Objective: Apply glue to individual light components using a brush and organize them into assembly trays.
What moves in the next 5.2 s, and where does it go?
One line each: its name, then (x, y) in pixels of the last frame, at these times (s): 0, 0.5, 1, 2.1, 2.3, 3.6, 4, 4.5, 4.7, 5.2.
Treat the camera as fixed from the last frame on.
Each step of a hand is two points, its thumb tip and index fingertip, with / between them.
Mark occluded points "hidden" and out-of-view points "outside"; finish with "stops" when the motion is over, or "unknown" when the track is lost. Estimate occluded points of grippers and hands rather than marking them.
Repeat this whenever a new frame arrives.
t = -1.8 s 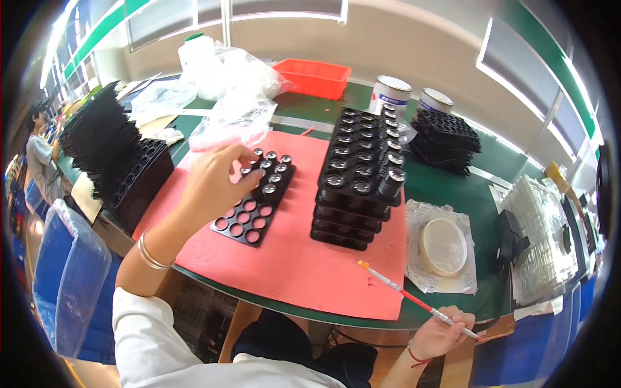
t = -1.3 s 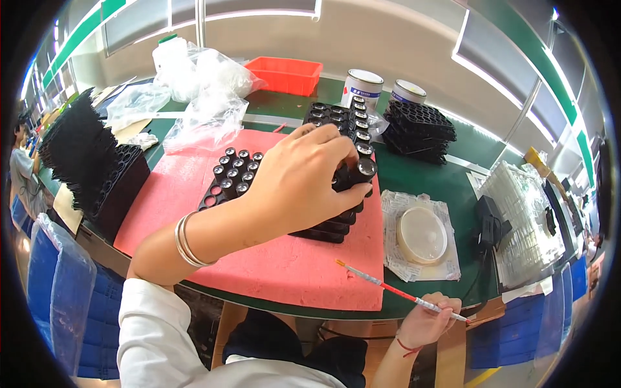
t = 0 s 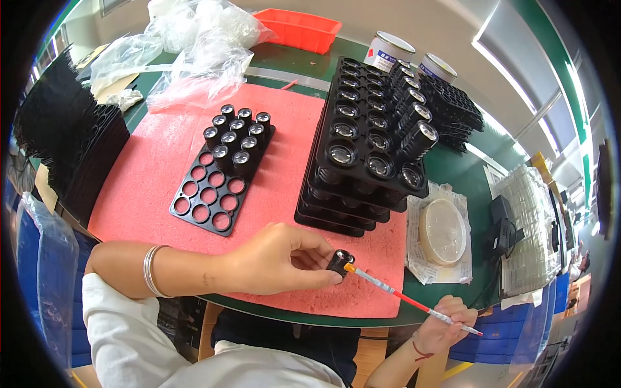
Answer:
red and silver glue brush: (414, 302) (418, 299) (426, 292) (422, 295) (423, 296) (414, 298) stops
black cylindrical light component: (340, 263) (340, 263) (265, 213) hidden hidden (203, 150) stops
black cylindrical light component: (421, 138) (421, 138) (421, 138) (421, 138) (417, 135) (343, 254) stops
left hand: (335, 280)/(333, 268) (331, 277)/(341, 260) (256, 229)/(267, 201) (388, 156)/(369, 112) (407, 154)/(393, 117) (341, 274)/(341, 255) (339, 271)/(347, 250) (342, 273)/(342, 258) (342, 273)/(342, 259) (340, 265)/(345, 252)

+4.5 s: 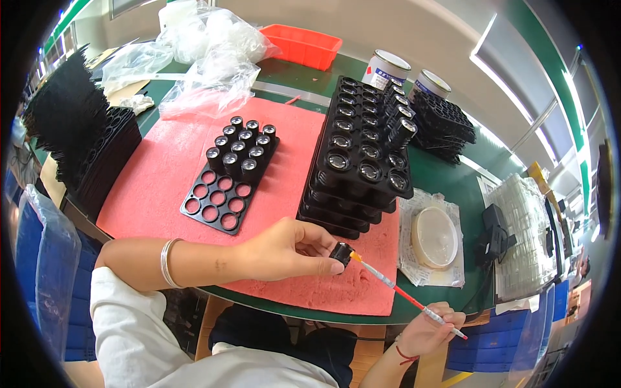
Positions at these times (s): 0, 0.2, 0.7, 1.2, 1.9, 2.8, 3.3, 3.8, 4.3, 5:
red and silver glue brush: (409, 298) (407, 298) (410, 296) (407, 297) (412, 293) (407, 296) (408, 299) (483, 289) (469, 297) (458, 299)
black cylindrical light component: (341, 254) (342, 254) (339, 251) (337, 251) (309, 255) (244, 182) stops
black cylindrical light component: (404, 132) (404, 132) (404, 132) (404, 132) (404, 132) (404, 132) (397, 127) (338, 289) stops
left hand: (339, 270)/(339, 258) (338, 269)/(339, 259) (337, 263)/(341, 252) (338, 267)/(336, 252) (301, 264)/(306, 239) (243, 185)/(231, 169) (398, 141)/(370, 121) (325, 292)/(346, 277) (319, 301)/(337, 284) (325, 299)/(342, 284)
right hand: (453, 324)/(445, 319) (451, 324)/(443, 318) (451, 319)/(443, 317) (453, 319)/(443, 316) (457, 315)/(442, 317) (447, 316)/(437, 313) (441, 322)/(430, 311) (482, 317)/(482, 312) (476, 302)/(474, 303) (460, 297)/(460, 303)

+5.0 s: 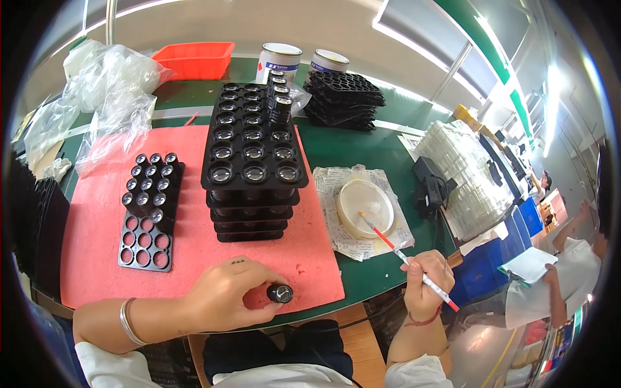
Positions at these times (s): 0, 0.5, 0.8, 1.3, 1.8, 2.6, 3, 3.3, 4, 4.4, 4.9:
red and silver glue brush: (408, 262) (423, 234) (405, 244) (419, 240) (396, 257) (375, 258) (363, 268) (361, 267) (366, 265) stops
black cylindrical light component: (279, 293) (280, 293) (278, 292) (280, 290) (276, 289) (267, 253) (267, 253) (266, 253) (272, 253) (224, 289) (142, 217)
left hand: (273, 305)/(282, 285) (274, 303)/(281, 284) (273, 304)/(280, 285) (276, 301)/(282, 282) (275, 306)/(274, 282) (272, 268)/(269, 258) (275, 269)/(264, 265) (276, 270)/(262, 264) (270, 265)/(277, 252) (222, 292)/(218, 263) (145, 228)/(134, 216)
right hand: (409, 259)/(413, 264) (431, 237)/(426, 240) (408, 242)/(409, 246) (417, 239)/(418, 243) (396, 250)/(400, 254) (432, 260)/(416, 265) (421, 273)/(405, 271) (417, 272)/(403, 271) (415, 268)/(403, 270) (424, 268)/(409, 278) (421, 271)/(407, 278)

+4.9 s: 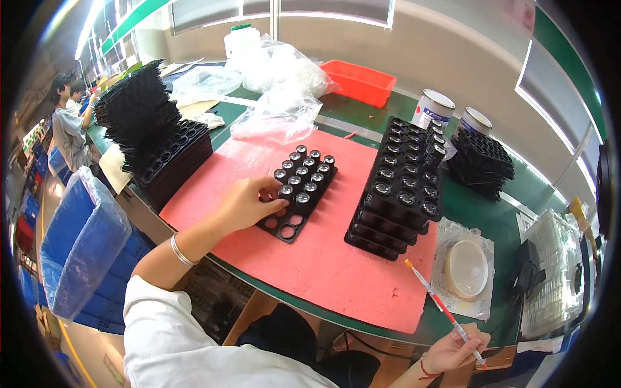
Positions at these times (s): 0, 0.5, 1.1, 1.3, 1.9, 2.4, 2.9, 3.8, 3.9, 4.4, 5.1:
red and silver glue brush: (445, 312) (442, 315) (442, 315) (450, 317) (434, 323) (433, 320) (434, 319) (441, 313) (441, 314) (436, 319) (442, 324)
black cylindrical light component: (436, 155) (436, 155) (433, 152) (448, 199) (376, 268) (376, 270) (376, 271) (269, 186) stops
black cylindrical light component: (437, 141) (437, 141) (437, 141) (437, 141) (437, 141) (437, 141) (437, 141) (437, 141) (437, 141) (437, 141) (418, 274)
left hand: (283, 202)/(276, 189) (305, 182)/(299, 165) (430, 163)/(419, 145) (427, 220)/(432, 190) (373, 281)/(372, 276) (371, 284)/(373, 276) (367, 280)/(382, 269) (268, 195)/(263, 183) (270, 195)/(265, 184) (372, 151)/(366, 129) (414, 273)/(435, 250)
right hand: (481, 338)/(466, 341) (477, 338)/(464, 337) (472, 337)/(463, 333) (479, 340)/(466, 341) (471, 349)/(464, 344) (470, 343)/(462, 339) (472, 339)/(463, 338) (475, 336)/(461, 340) (475, 337)/(461, 339) (461, 340)/(457, 334) (466, 345)/(459, 340)

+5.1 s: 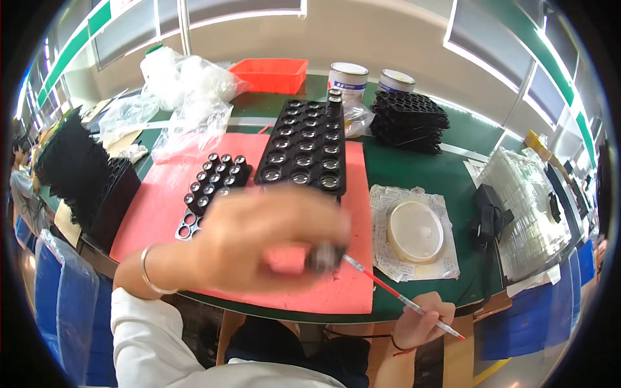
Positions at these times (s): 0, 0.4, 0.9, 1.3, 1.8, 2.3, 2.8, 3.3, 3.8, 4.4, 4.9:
red and silver glue brush: (400, 297) (400, 293) (390, 296) (393, 290) (462, 285) (452, 290) (450, 281) (441, 279) (397, 295) (397, 295) (401, 290)
black cylindrical light component: (325, 257) (313, 254) (310, 257) (309, 254) (301, 255) (301, 254) (301, 253) (303, 255) (308, 255) (310, 260) (288, 293)
left hand: (323, 257)/(335, 228) (308, 269)/(307, 259) (306, 270)/(306, 261) (303, 263)/(310, 254) (299, 265)/(298, 254) (298, 264)/(304, 252) (300, 263)/(304, 251) (300, 267)/(302, 254) (306, 270)/(305, 259) (304, 269)/(315, 257) (280, 298)/(287, 272)
right hand: (434, 313)/(427, 308) (448, 319)/(437, 313) (438, 316)/(431, 311) (438, 311)/(431, 307) (487, 313)/(474, 311) (466, 300)/(463, 300) (491, 302)/(474, 302) (484, 291)/(467, 296) (452, 312)/(436, 308) (448, 307)/(432, 305) (451, 305)/(434, 311)

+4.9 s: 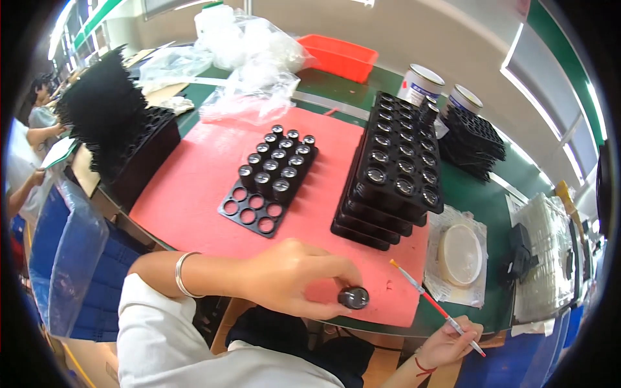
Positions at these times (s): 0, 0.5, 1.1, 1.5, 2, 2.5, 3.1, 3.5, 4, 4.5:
red and silver glue brush: (438, 307) (436, 306) (431, 311) (430, 311) (485, 322) (486, 295) (472, 310) (433, 312) (436, 310) (441, 307)
black cylindrical light component: (353, 298) (274, 199) stops
black cylindrical light component: (429, 113) (429, 113) (429, 113) (427, 107) (374, 320) (367, 287) (377, 265) (377, 264) (378, 265) (378, 283)
left hand: (342, 302)/(356, 277) (274, 213)/(266, 194) (413, 127)/(392, 99) (426, 120)/(407, 104) (359, 312)/(387, 303) (355, 297)/(373, 282) (375, 280)/(375, 262) (374, 280)/(374, 264) (374, 279)/(378, 262) (366, 295)/(379, 273)
right hand: (477, 331)/(460, 333) (474, 329)/(456, 331) (462, 332)/(451, 325) (458, 330)/(448, 324) (499, 341)/(487, 337) (489, 292)/(488, 298) (502, 334)/(490, 332) (474, 338)/(462, 329) (476, 332)/(462, 327) (478, 332)/(462, 330)

